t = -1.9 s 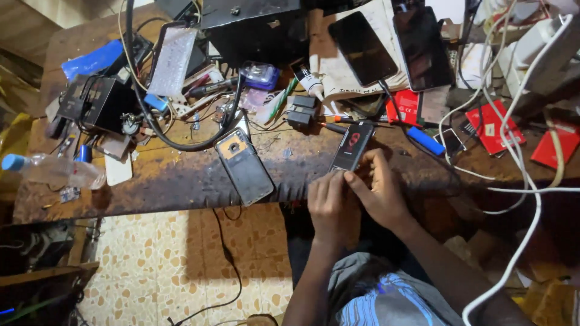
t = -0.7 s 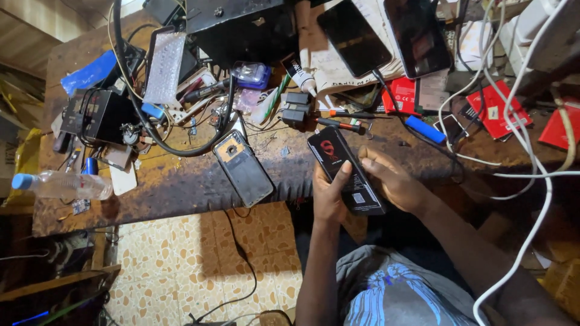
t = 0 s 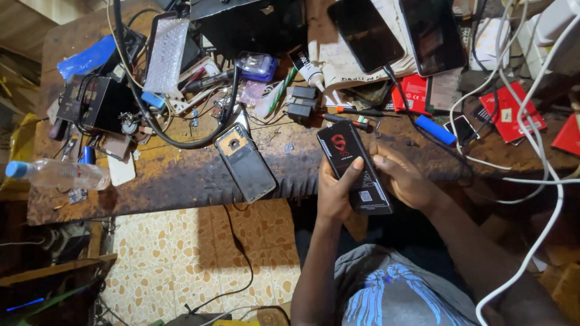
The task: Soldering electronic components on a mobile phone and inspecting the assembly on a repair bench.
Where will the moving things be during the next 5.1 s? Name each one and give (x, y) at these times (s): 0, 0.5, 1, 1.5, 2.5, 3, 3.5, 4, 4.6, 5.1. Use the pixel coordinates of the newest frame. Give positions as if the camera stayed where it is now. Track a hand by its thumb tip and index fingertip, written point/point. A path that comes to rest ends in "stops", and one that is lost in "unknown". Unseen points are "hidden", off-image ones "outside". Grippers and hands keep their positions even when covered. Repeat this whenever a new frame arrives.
left hand: (362, 159)/(348, 148) (363, 162)/(345, 147) (368, 167)/(346, 149) (367, 170)/(345, 151) (362, 174)/(343, 153) (362, 171)/(343, 152) (361, 172)/(345, 152) (361, 171)/(346, 151) (366, 178)/(350, 154) (355, 166)/(350, 147)

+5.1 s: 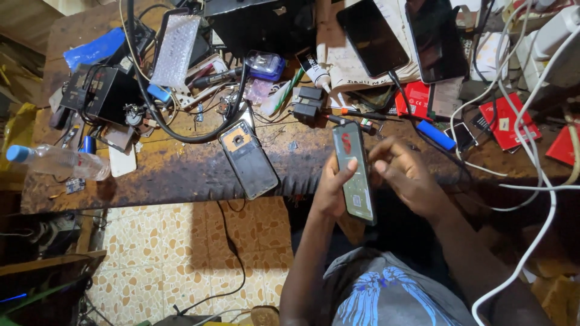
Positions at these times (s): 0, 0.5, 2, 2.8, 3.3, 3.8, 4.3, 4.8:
black smartphone with exposed battery: (354, 172) (356, 171) (363, 158) (368, 162) (368, 163) (381, 149) (364, 138) (335, 135)
left hand: (361, 162)/(355, 145) (361, 155)/(365, 152) (335, 135)/(386, 120) (375, 172)/(375, 155) (376, 168)/(375, 154) (384, 168)/(380, 153) (353, 167)/(346, 145) (326, 154)/(323, 132)
right hand: (374, 162)/(368, 153) (368, 169)/(369, 116) (383, 188)/(396, 130) (393, 180)/(404, 191) (406, 155)/(410, 168) (389, 125)/(392, 142) (376, 150)/(375, 155) (353, 133)/(348, 109)

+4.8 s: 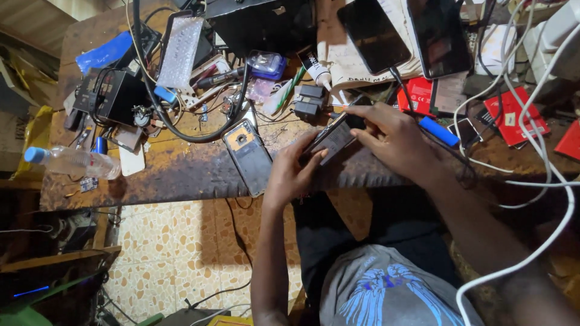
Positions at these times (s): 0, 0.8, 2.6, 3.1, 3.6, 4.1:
soldering iron with translucent handle: hidden hidden hidden (443, 122) (407, 95) (404, 98)
left hand: (328, 153)/(325, 132) (332, 141)/(330, 133) (331, 136)/(329, 120) (317, 140)/(316, 127) stops
right hand: (355, 132)/(349, 108) (334, 129)/(330, 119) unknown

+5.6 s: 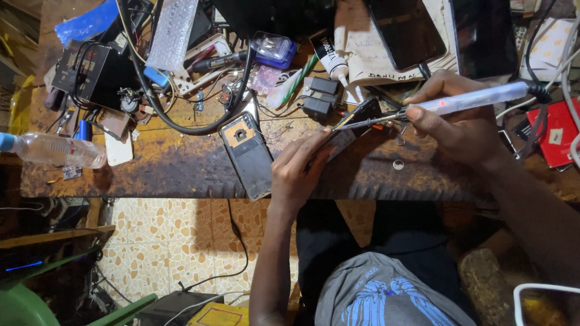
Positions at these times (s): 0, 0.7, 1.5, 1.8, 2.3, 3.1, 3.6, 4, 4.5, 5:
black smartphone with exposed battery: (346, 131) (346, 132) (330, 145) (333, 142) (336, 142) (347, 129) stops
soldering iron with translucent handle: (439, 107) (443, 122) (354, 128) (359, 124) (354, 126) (457, 89) (441, 99) stops
right hand: (408, 109)/(416, 108) (406, 130)/(403, 110) (340, 133)/(326, 131) (340, 132)/(330, 124) (342, 129)/(325, 123) (419, 101)/(444, 68) (425, 99)/(420, 96) stops

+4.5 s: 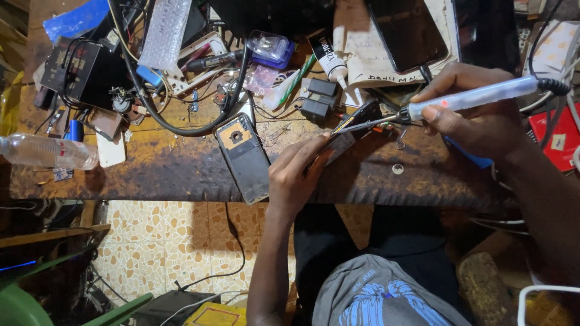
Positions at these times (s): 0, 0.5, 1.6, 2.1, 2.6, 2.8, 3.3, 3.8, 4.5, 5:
black smartphone with exposed battery: (346, 134) (347, 134) (347, 135) (345, 133) (348, 131) (347, 131) (343, 130) (336, 140) (333, 151) (331, 150)
soldering iron with translucent handle: (440, 106) (440, 107) (444, 101) (468, 97) (450, 106) (461, 105) (447, 95) (375, 113) (350, 125) (355, 124)
left hand: (327, 150)/(326, 138) (328, 150)/(326, 139) (327, 150)/(327, 139) (328, 149)/(325, 132) (329, 146)/(329, 134) (328, 145)/(327, 132) (329, 146)/(325, 121) (331, 150)/(323, 132) (337, 154)/(332, 143) (336, 153)/(332, 138)
right hand: (423, 107)/(419, 101) (425, 108)/(419, 102) (428, 104)/(422, 94) (446, 100)/(443, 89) (435, 113)/(424, 98) (441, 114)/(437, 96) (424, 101)/(425, 94) (369, 143)/(368, 132) (340, 135)/(330, 131) (342, 138)/(332, 129)

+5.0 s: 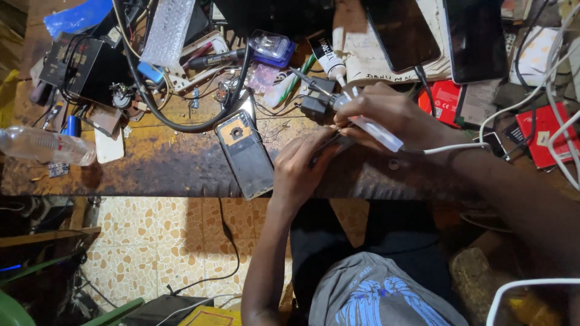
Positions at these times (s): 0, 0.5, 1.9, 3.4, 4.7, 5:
black smartphone with exposed battery: (332, 141) (331, 142) (350, 130) (350, 131) (351, 132) (334, 141)
soldering iron with translucent handle: (355, 116) (350, 115) (461, 96) (446, 102) (413, 92) (355, 113)
right hand: (343, 130)/(333, 121) (342, 124)/(330, 121) (461, 92)/(458, 84) (437, 106)/(431, 94) (401, 122)/(399, 106) (349, 137)/(348, 126)

